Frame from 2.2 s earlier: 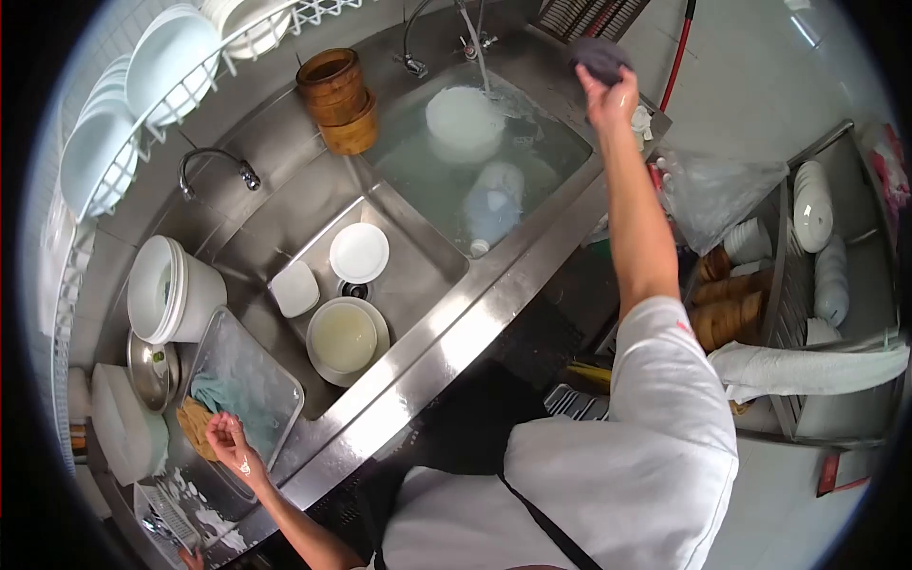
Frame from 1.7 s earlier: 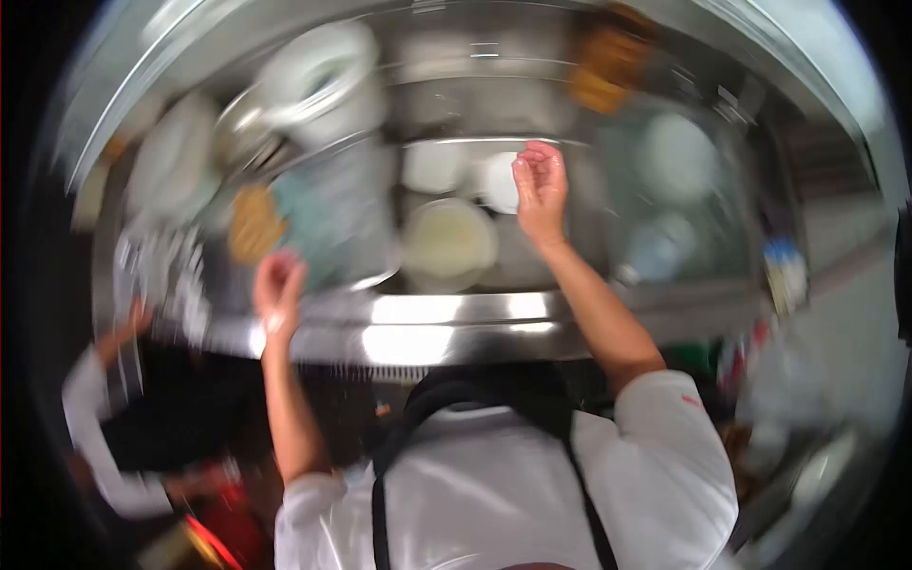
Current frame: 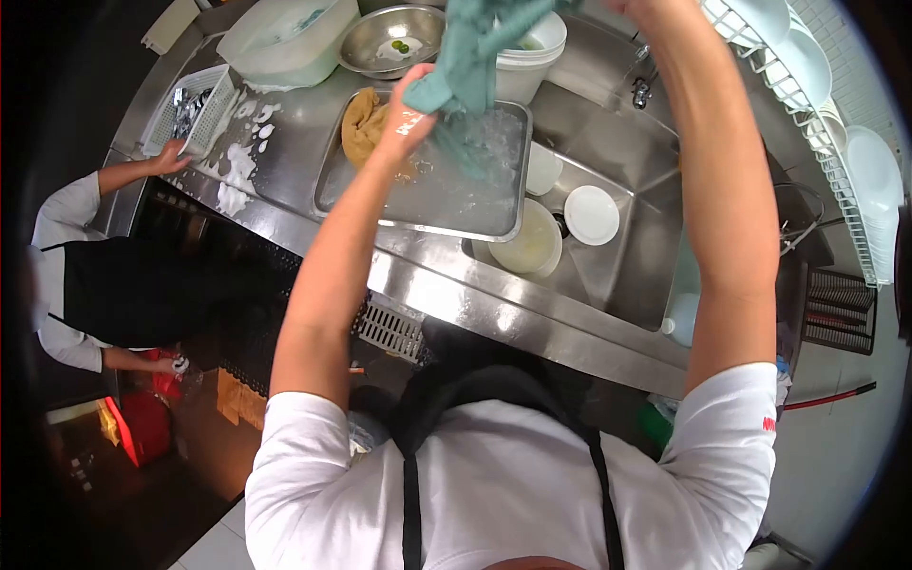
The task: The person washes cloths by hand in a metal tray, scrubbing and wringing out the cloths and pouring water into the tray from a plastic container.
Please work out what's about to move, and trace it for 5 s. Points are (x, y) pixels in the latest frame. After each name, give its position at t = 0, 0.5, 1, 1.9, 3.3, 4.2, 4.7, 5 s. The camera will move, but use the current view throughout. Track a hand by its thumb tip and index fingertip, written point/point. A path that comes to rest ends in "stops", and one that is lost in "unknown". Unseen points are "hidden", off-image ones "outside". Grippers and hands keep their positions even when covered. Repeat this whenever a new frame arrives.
teal cloth: (467, 64) (435, 153) (443, 149) (419, 82) (440, 101) (417, 123) (346, 77) (351, 101)
left hand: (446, 91)/(446, 68) (426, 165)/(420, 132) (427, 172)/(425, 134) (373, 116)/(384, 104) (413, 86)/(428, 77) (464, 121)/(454, 114) (418, 92)/(414, 95) (430, 111)/(427, 120)
right hand: outside (466, 166)/(453, 126) (459, 180)/(453, 131) (435, 65)/(437, 49) (463, 81)/(441, 83) (417, 95)/(405, 80) (440, 98)/(419, 106) (444, 108)/(424, 117)

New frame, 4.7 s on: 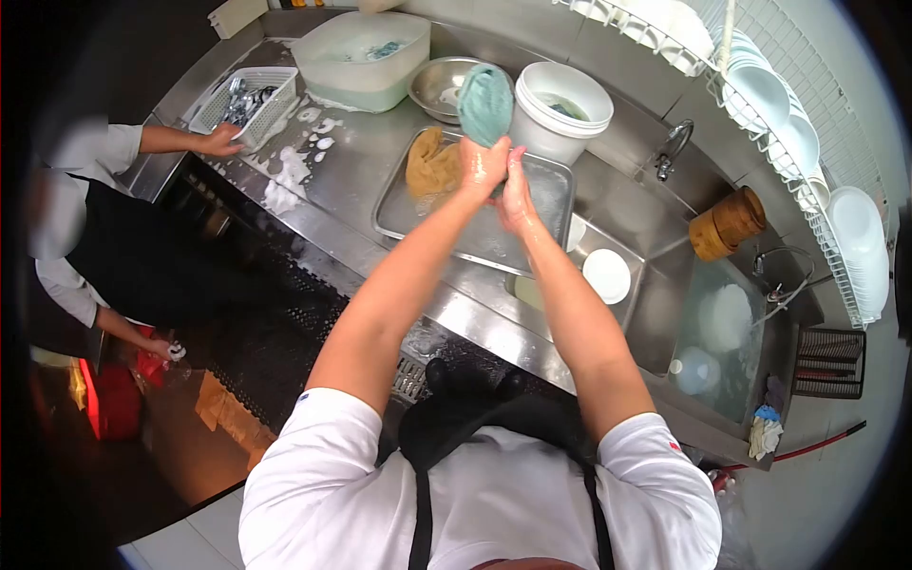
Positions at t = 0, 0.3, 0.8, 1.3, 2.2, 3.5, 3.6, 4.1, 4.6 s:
teal cloth: (484, 108) (487, 126) (640, 201) (813, 384) (775, 396) stops
tan cloth: (432, 167) (432, 167) (432, 167) (432, 167) (444, 171) (501, 158) (504, 156) (485, 178) (467, 205)
left hand: (505, 139)/(498, 140) (510, 157)/(504, 164) (641, 274)/(640, 230) (660, 331)/(676, 302) (472, 300)/(475, 268) (424, 149)/(423, 144) (419, 139)/(416, 140) (412, 158)/(403, 161) (457, 220)/(456, 167)
right hand: (526, 148)/(494, 151) (517, 158)/(496, 162) (653, 236)/(644, 217) (820, 380)/(817, 386) (472, 214)/(473, 196) (576, 59)/(601, 74) (593, 58)/(615, 74) (558, 129)/(572, 128) (478, 216)/(470, 170)

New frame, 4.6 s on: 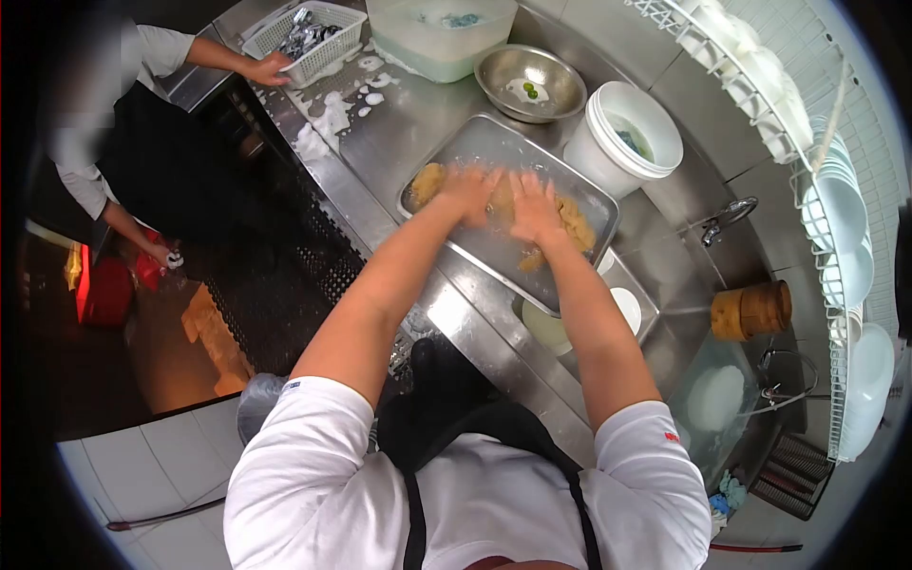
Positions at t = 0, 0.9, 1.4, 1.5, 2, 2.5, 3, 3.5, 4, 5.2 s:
tan cloth: (502, 207) (523, 211) (513, 213) stops
left hand: (485, 222)/(501, 167) (493, 212)/(495, 183) (487, 207)/(493, 181) (485, 211)/(494, 181) (487, 239)/(497, 205) (486, 234)/(492, 202) (488, 230)/(490, 219) (494, 226)/(501, 192) (488, 231)/(490, 206) (489, 232)/(494, 196)
right hand: (509, 224)/(515, 174) (507, 210)/(510, 174) (510, 209)/(514, 176) (511, 206)/(516, 177) (514, 208)/(512, 187) (512, 213)/(516, 183) (512, 209)/(518, 185) (520, 203)/(519, 182) (511, 213)/(517, 185) (508, 214)/(516, 181)

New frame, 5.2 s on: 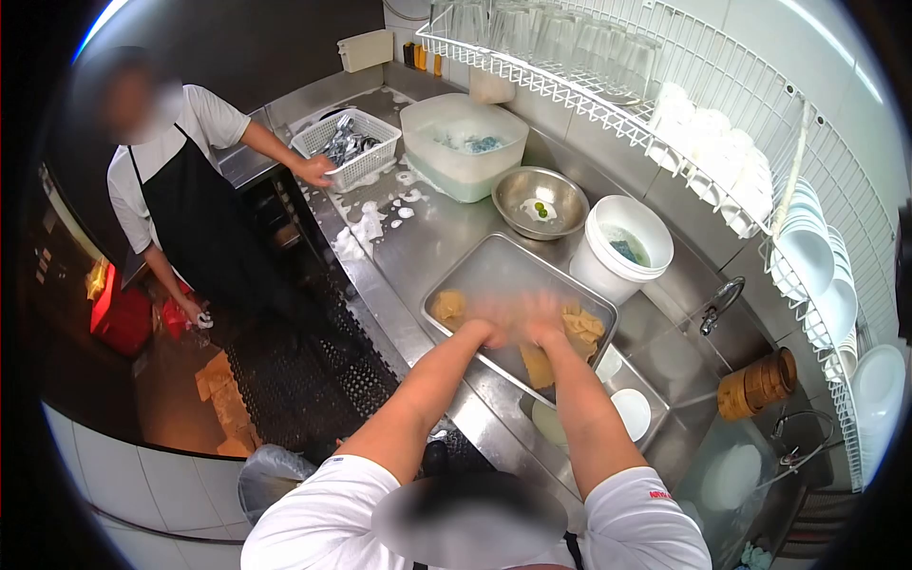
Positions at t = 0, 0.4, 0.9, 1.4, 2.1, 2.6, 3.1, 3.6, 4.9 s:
tan cloth: (524, 326) (525, 325) (523, 327) (524, 329) (522, 327) (522, 327) (522, 329) (526, 330) (562, 275)
left hand: (501, 338)/(506, 306) (508, 331)/(505, 303) (503, 337)/(506, 302) (497, 335)/(500, 328) (499, 336)/(502, 306) (496, 340)/(505, 307) (494, 342)/(502, 306) (498, 339)/(504, 312) (575, 200)/(584, 189)

